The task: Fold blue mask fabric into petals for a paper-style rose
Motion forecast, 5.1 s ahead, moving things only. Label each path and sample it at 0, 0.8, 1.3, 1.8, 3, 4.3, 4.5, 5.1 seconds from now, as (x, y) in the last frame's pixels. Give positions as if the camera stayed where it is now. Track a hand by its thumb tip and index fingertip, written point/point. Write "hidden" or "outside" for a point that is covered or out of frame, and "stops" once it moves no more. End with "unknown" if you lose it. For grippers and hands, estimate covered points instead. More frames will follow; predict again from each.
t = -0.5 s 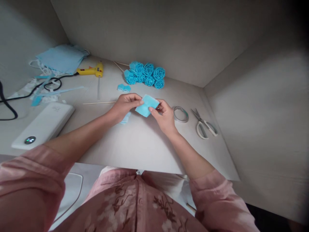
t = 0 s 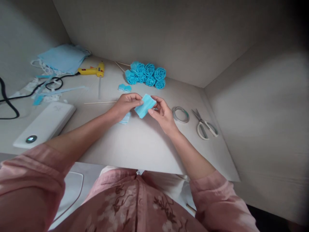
blue and white mask fabric squares: (145, 106) (150, 111) (149, 111) (149, 112) (150, 109) (148, 103) (148, 103) (149, 113)
left hand: (144, 103)/(142, 103) (147, 109)/(143, 113) (146, 109)/(143, 112) (148, 107)/(142, 113) (144, 106)/(143, 111) (149, 102)/(146, 101) (150, 104)/(145, 105) (152, 110)/(147, 111)
right hand: (148, 110)/(150, 99) (154, 105)/(153, 107) (153, 105)/(153, 107) (153, 106)/(153, 108) (155, 104)/(155, 107) (149, 109)/(149, 102) (148, 109)/(148, 104) (150, 107)/(151, 107)

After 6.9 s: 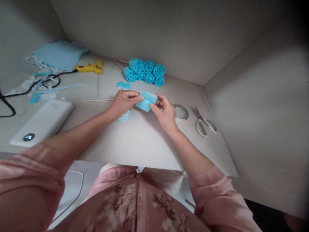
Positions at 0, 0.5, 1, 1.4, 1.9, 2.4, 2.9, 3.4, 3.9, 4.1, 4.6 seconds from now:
blue and white mask fabric squares: (146, 101) (147, 99) (142, 97) (139, 93) (137, 90) (131, 84) (133, 87) (135, 89) (138, 92) stops
white-handled scissors: (202, 120) (202, 120) (202, 120) (200, 119) (182, 111) (156, 112) (152, 109) (153, 112) (153, 112) (155, 110) (156, 110)
right hand: (149, 103)/(152, 97) (149, 103)/(152, 95) (180, 96)/(178, 90) (199, 123)/(204, 120) (191, 106)/(171, 109) (162, 108)/(146, 114) (157, 105)/(142, 111) (159, 110)/(143, 112) (158, 110)/(143, 114) (160, 109)/(145, 111) (164, 107)/(146, 111)

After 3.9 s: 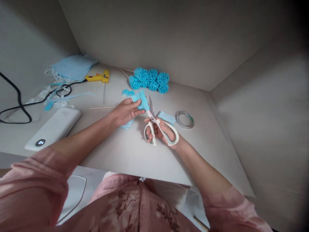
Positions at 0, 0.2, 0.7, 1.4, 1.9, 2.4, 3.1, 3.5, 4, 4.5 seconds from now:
blue and white mask fabric squares: (141, 101) (144, 103) (143, 102) (143, 101) (139, 101) (138, 101) (143, 107) (143, 106) (142, 106) (140, 105)
left hand: (143, 100)/(145, 100) (145, 101)/(145, 102) (145, 100)/(144, 101) (145, 100)/(144, 100) (143, 99)/(141, 101) (143, 98)/(140, 100) (148, 106)/(146, 109) (148, 106)/(146, 107) (147, 106)/(146, 107) (146, 102)/(144, 105)
right hand: (161, 120)/(145, 122) (163, 118)/(148, 120) (167, 117)/(149, 120) (163, 118)/(148, 120) (161, 120)/(146, 122) stops

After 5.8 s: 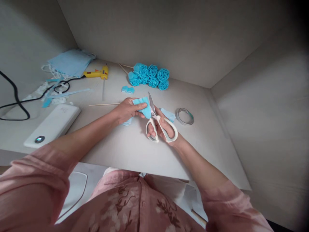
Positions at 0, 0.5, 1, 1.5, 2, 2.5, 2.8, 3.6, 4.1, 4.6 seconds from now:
blue and white mask fabric squares: (143, 106) (143, 106) (142, 105) (145, 109) (143, 108) (142, 104) (142, 103) (150, 109) (146, 108) (148, 113)
white-handled scissors: (155, 117) (155, 118) (155, 117) (157, 117) (155, 119) (215, 117) (213, 137) stops
left hand: (150, 105)/(149, 107) (150, 105)/(148, 107) (148, 101)/(146, 105) (152, 106)/(146, 110) (151, 105)/(145, 108) (148, 101)/(143, 104) (146, 97)/(143, 101) (151, 109)/(146, 110) (149, 103)/(142, 108) (151, 101)/(147, 112)
right hand: (160, 116)/(150, 104) (160, 117)/(152, 104) (164, 116)/(147, 105) (164, 115)/(150, 103) (162, 119)/(149, 105) (209, 124)/(223, 111) (211, 137)/(219, 127) (152, 106)/(158, 113) (167, 99)/(166, 104) (154, 113)/(147, 113)

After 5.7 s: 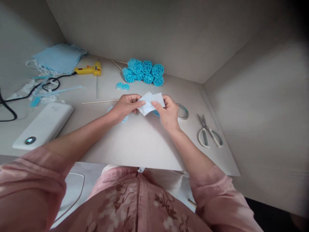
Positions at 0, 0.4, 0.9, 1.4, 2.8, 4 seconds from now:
blue and white mask fabric squares: (151, 103) (145, 101) (145, 100) (146, 102) (145, 110) (145, 111)
left hand: (148, 103)/(143, 105) (144, 97)/(140, 99) (146, 97)/(140, 100) (145, 97)/(143, 101) (148, 106)/(141, 107) (150, 105)/(146, 106)
right hand: (152, 100)/(154, 100) (154, 100)/(155, 102) (170, 92)/(169, 95) (154, 102)/(153, 102) (149, 101)/(147, 103) (148, 103)/(148, 103)

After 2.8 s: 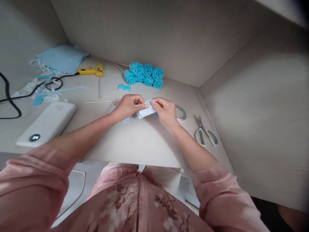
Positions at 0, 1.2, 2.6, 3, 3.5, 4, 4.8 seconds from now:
blue and white mask fabric squares: (147, 110) (147, 111) (148, 108) (148, 103) (146, 103) (148, 103) (145, 105)
left hand: (149, 107)/(143, 107) (152, 106)/(148, 106) (150, 105)/(147, 107) (148, 100)/(144, 103) (146, 98)/(143, 101) (149, 102)/(146, 101) (140, 99)/(140, 99)
right hand: (151, 102)/(148, 103) (149, 103)/(150, 103) (155, 101)/(153, 94) (149, 105)/(150, 94) (151, 103)/(149, 101) (152, 102)/(151, 104) (159, 99)/(149, 99)

